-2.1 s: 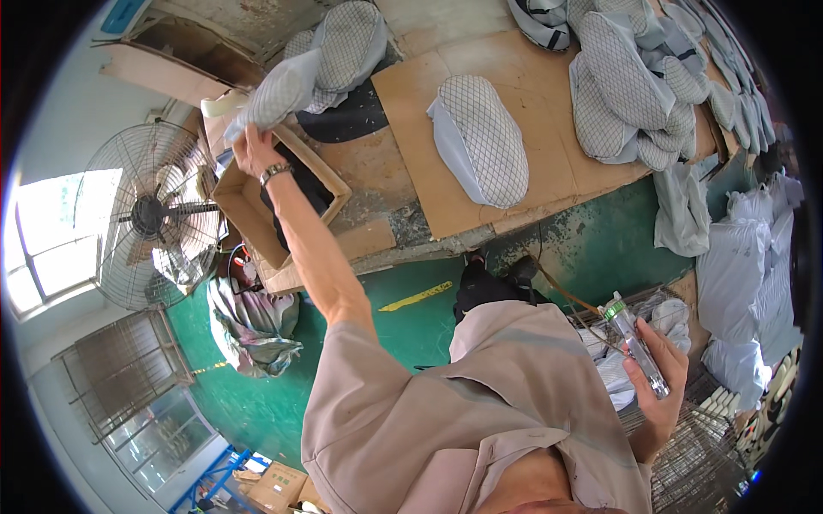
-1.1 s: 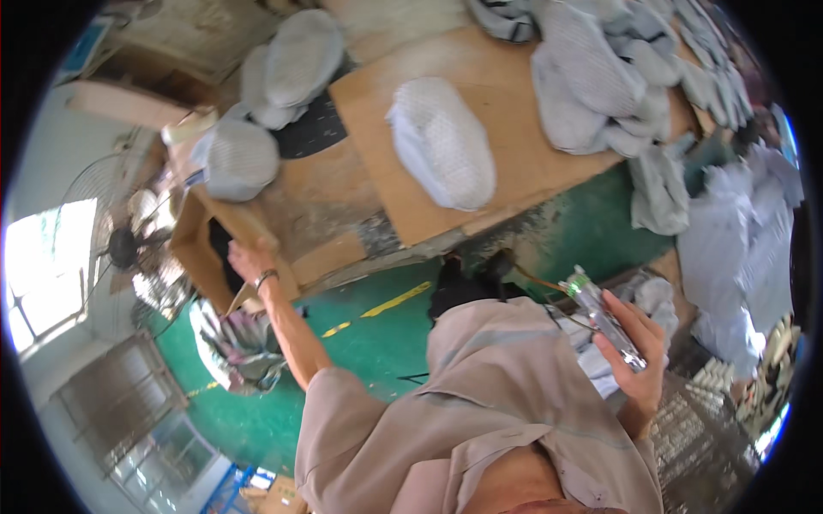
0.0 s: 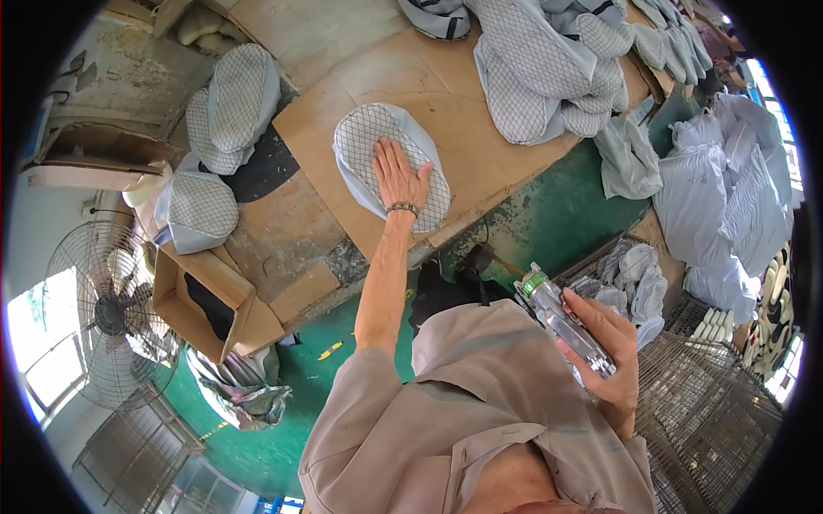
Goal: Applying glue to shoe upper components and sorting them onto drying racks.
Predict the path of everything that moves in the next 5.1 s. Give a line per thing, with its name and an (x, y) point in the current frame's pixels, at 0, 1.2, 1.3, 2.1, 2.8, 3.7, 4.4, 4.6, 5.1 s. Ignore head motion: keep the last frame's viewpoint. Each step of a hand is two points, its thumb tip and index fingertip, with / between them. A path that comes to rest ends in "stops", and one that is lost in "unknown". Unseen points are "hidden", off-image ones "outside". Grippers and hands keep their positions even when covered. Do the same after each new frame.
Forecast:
metal glue spray gun: (566, 324) (545, 368) (544, 365) (549, 344) (577, 370) (613, 370) (631, 364) (636, 359) (642, 361)
left hand: (428, 162)/(391, 141) (437, 165)/(399, 144) (437, 165)/(399, 144) (443, 221)/(428, 200) (411, 282)/(409, 289) (405, 293)/(408, 298) (388, 238)/(389, 236) (395, 219)/(392, 221) (400, 220)/(399, 223)
right hand: (573, 350)/(569, 289) (546, 380)/(555, 321) (543, 382)/(553, 323) (536, 373)/(564, 305) (570, 402)/(579, 346) (607, 387)/(617, 341) (626, 380)/(635, 335) (628, 371)/(641, 328) (633, 369)/(648, 323)

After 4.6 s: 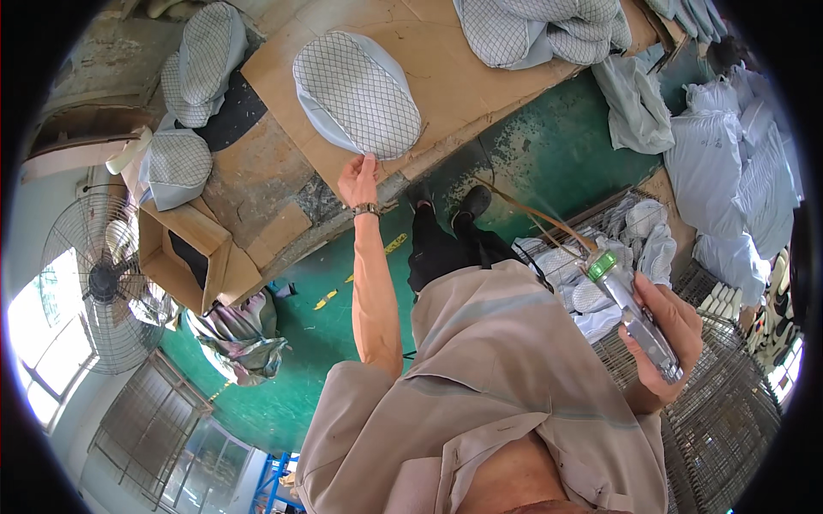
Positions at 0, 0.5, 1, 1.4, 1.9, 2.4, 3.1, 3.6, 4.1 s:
metal glue spray gun: (635, 317) (643, 321) (644, 324) (622, 312) (612, 313) (596, 290) (550, 262) (532, 257) (534, 251)
grey mesh shoe upper: (358, 95) (359, 93) (355, 93) (354, 92) (342, 91) (354, 75) (226, 32) (179, 114) (179, 114)
left hand: (366, 153)/(366, 156) (372, 154)/(373, 158) (368, 156)/(367, 161) (360, 156)/(360, 161) (353, 140)/(355, 147) (362, 123)/(364, 134) (150, 72)/(152, 68) (200, 147)/(205, 148) (393, 136)/(335, 141)
right hand: (623, 334)/(642, 276) (630, 331)/(652, 269) (626, 350)/(652, 286) (611, 335)/(628, 269) (598, 337)/(620, 270) (586, 320)/(595, 259) (548, 289)/(549, 232) (530, 280)/(531, 218) (529, 270)/(534, 214)

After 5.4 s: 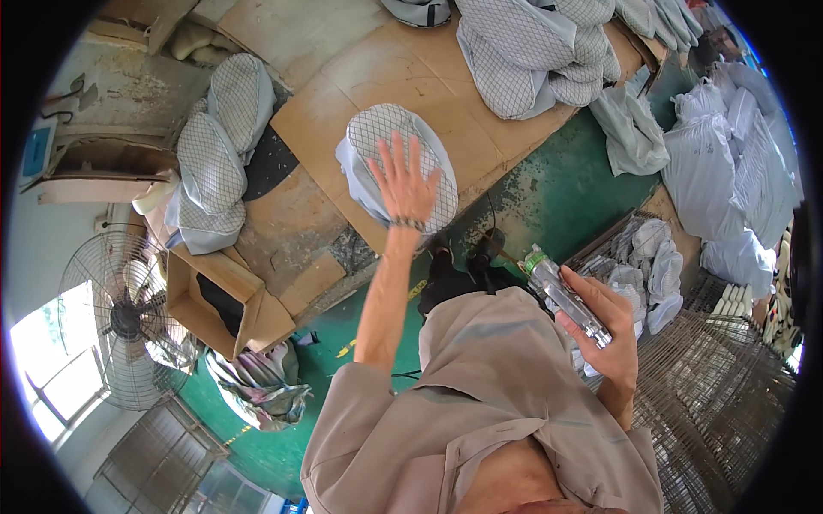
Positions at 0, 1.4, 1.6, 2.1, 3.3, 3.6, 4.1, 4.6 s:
metal glue spray gun: (564, 298) (572, 317) (572, 329) (591, 346) (618, 359) (618, 374) (643, 350) (636, 362)
left hand: (444, 176)/(414, 139) (439, 191)/(411, 169) (438, 192)/(408, 171) (442, 236)/(416, 216) (420, 293)/(423, 296) (414, 285)/(417, 287) (386, 214)/(384, 217) (386, 217)/(382, 219)
right hand: (562, 316)/(567, 267) (561, 353)/(581, 276) (563, 359)/(582, 284) (585, 369)/(599, 309) (617, 372)/(627, 324) (619, 388)/(620, 346) (636, 366)/(650, 315) (632, 385)/(643, 332)

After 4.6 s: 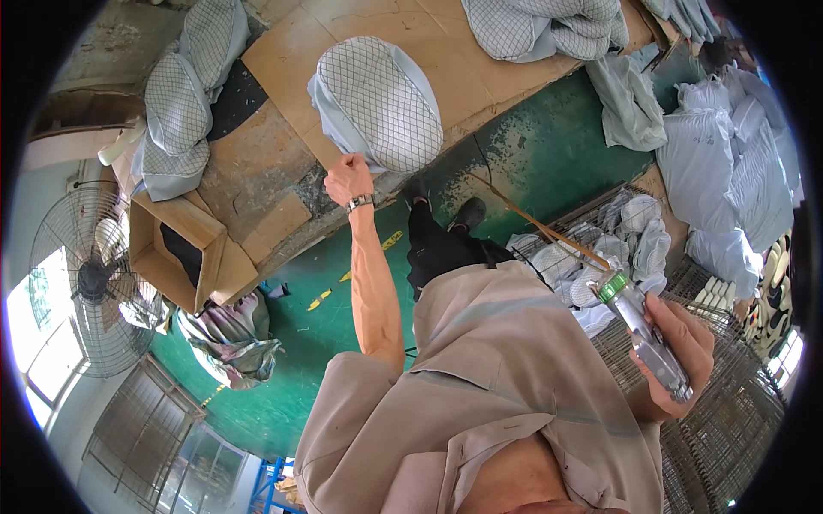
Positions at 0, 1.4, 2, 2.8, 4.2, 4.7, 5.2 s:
metal glue spray gun: (643, 334) (621, 271) (574, 218) (431, 59) (445, 68) stops
grey mesh shoe upper: (377, 104) (354, 47) (272, 16) (211, 41) (109, 170) (122, 172) (122, 172)
grey mesh shoe upper with black tab: hidden hidden hidden hidden (494, 28) (438, 39) (536, 33)
grey mesh shoe upper: hidden hidden (256, 95) (256, 95) (256, 95) (238, 86) (280, 55)
left hand: (358, 156)/(354, 159) (311, 22)/(315, 34) (216, 1)/outside (177, 69)/(185, 58) (107, 214)/(113, 219) (262, 113)/(260, 122) (312, 81)/(299, 78)
right hand: (636, 362)/(654, 298) (613, 295)/(621, 235) (569, 242)/(573, 182) (434, 84)/(431, 60) (562, 18)/(533, 7) (546, 14)/outside (645, 52)/(612, 22)

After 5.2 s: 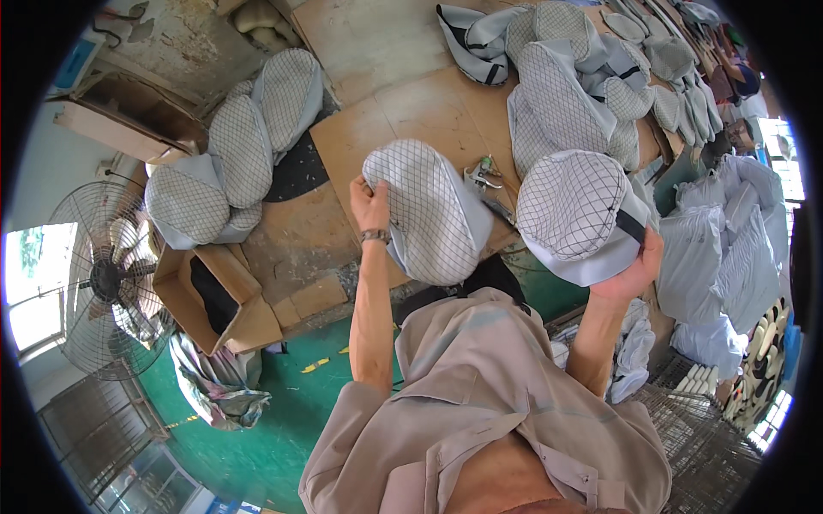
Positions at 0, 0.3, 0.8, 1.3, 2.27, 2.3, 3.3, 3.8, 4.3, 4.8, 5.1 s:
metal glue spray gun: (490, 189) (490, 189) (490, 189) (490, 189) (490, 189) (490, 189) (565, 238) (547, 356) (537, 391) (561, 395) (569, 404)
grey mesh shoe upper with black tab: (580, 215) (540, 176) (416, 216) (406, 228) (427, 210) stops
left hand: (382, 182)/(370, 173) (407, 199)/(386, 192) (391, 221)/(388, 214) (387, 243)/(387, 236) (449, 188)/(430, 160) (450, 188)/(432, 159) unknown
right hand: (649, 228)/(633, 204) (636, 185)/(618, 169) (478, 254)/(477, 249) (445, 280)/(458, 272) (455, 245)/(471, 234) (454, 247)/(471, 235) (558, 257)/(561, 254) (549, 378)/(557, 323) (531, 421)/(553, 360) (548, 418)/(581, 362) (562, 422)/(579, 373)

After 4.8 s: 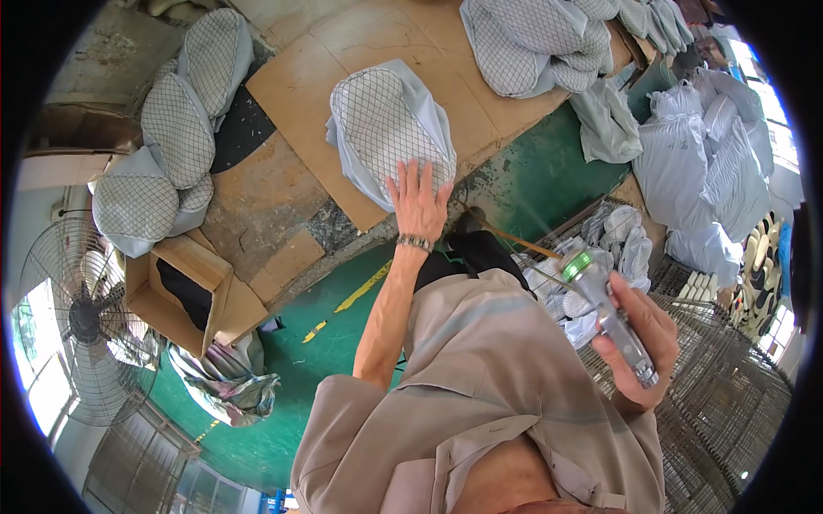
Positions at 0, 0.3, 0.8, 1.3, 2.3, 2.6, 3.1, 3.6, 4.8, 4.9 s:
metal glue spray gun: (608, 317) (612, 325) (632, 312) (624, 318) (625, 332) (639, 318) (639, 313) (656, 299) (665, 308) (651, 305)
grey mesh shoe upper with black tab: (390, 135) (390, 135) (390, 135) (390, 135) (390, 135) (390, 135) (389, 138) (390, 136) (383, 133) (360, 128)
left hand: (447, 187)/(428, 166) (427, 217)/(419, 209) (394, 281)/(393, 289) (415, 235)/(401, 217) (392, 258)/(389, 251) (382, 215)/(379, 215) (377, 198)/(380, 203) (381, 198)/(382, 199) (343, 178)/(349, 175) (303, 160)/(310, 157)
right hand: (590, 347)/(616, 272) (602, 348)/(614, 286) (619, 331)/(634, 274) (618, 337)/(625, 278) (626, 353)/(626, 297) (633, 338)/(643, 279) (635, 345)/(643, 275) (650, 321)/(663, 260) (657, 327)/(671, 266) (646, 324)/(654, 267)

